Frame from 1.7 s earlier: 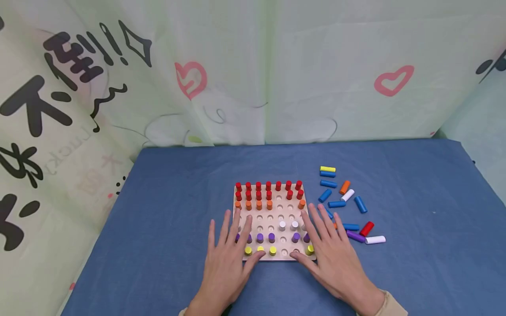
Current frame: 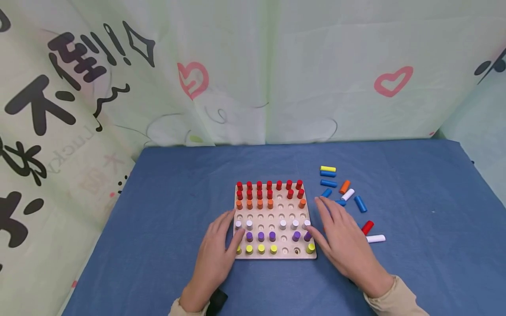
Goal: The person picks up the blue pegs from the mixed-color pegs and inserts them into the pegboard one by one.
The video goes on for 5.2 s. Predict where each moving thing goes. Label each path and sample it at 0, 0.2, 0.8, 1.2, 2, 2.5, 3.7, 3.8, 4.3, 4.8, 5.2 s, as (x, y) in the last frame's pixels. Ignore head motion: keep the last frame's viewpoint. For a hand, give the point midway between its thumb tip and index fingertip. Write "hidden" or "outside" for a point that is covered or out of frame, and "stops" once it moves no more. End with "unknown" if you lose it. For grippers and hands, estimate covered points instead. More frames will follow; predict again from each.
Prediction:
blue peg: (325, 209) (325, 209) (325, 209) (325, 209) (325, 209) (322, 208) (322, 206) (322, 205) (320, 201) (314, 197) (308, 194)
right hand: (316, 214) (318, 211) (323, 206) (326, 205) (326, 209) (326, 209) (326, 206) (325, 205) (322, 202) (315, 199) (310, 197)

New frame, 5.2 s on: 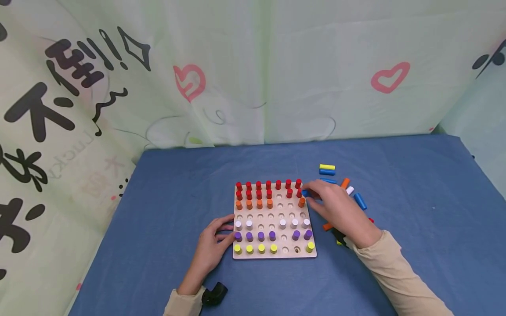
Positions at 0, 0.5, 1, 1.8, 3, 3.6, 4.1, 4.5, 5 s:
blue peg: (306, 193) (298, 193) (289, 195) (276, 197) (251, 202) (245, 205) (241, 208) (238, 211) (238, 213)
right hand: (309, 196) (302, 196) (293, 198) (281, 198) (256, 205) (249, 207) (246, 210) stops

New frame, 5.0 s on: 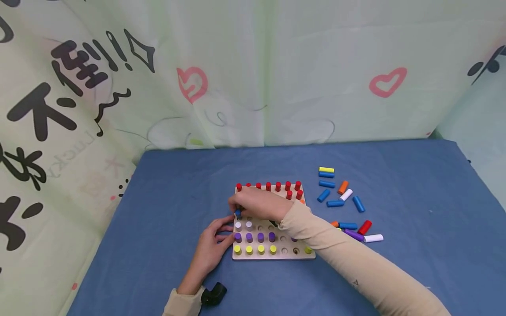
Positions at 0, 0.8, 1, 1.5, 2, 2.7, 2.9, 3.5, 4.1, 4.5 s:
right hand: (245, 215) (246, 218) (245, 218) (244, 216) (249, 211) (269, 207) (275, 204) (296, 199) (313, 199) (323, 202)

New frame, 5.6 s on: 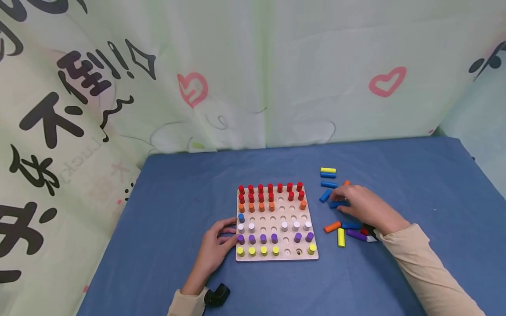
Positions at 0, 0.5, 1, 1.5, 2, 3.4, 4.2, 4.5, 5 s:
blue peg: (336, 205) (333, 204) (325, 198) (305, 195) (293, 195) (268, 203) (257, 205) (254, 207) (252, 211)
right hand: (339, 206) (335, 205) (328, 201) (308, 198) (298, 197) (273, 206) (263, 207) (260, 208) (256, 213)

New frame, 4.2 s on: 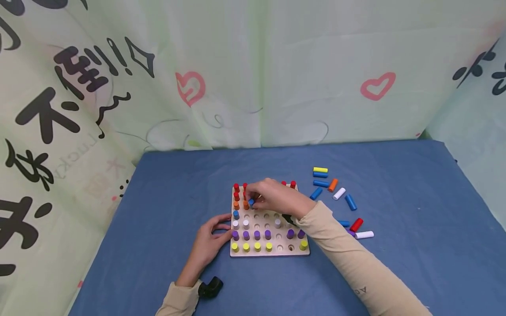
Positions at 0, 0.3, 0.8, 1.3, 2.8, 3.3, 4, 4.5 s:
blue peg: (251, 202) (248, 204) (246, 208) (247, 213) stops
right hand: (257, 205) (254, 205) (250, 210) (251, 215) (266, 206) (281, 198) (300, 193) (309, 192)

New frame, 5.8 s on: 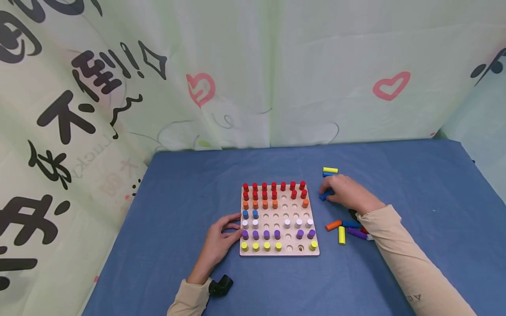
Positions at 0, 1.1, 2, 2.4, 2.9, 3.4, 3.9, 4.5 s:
blue peg: (325, 195) (322, 193) (315, 189) (309, 189) (300, 191) (292, 192) (284, 195) (277, 198)
right hand: (327, 196) (326, 195) (319, 191) (313, 192) (305, 193) (295, 195) (288, 197) (282, 201)

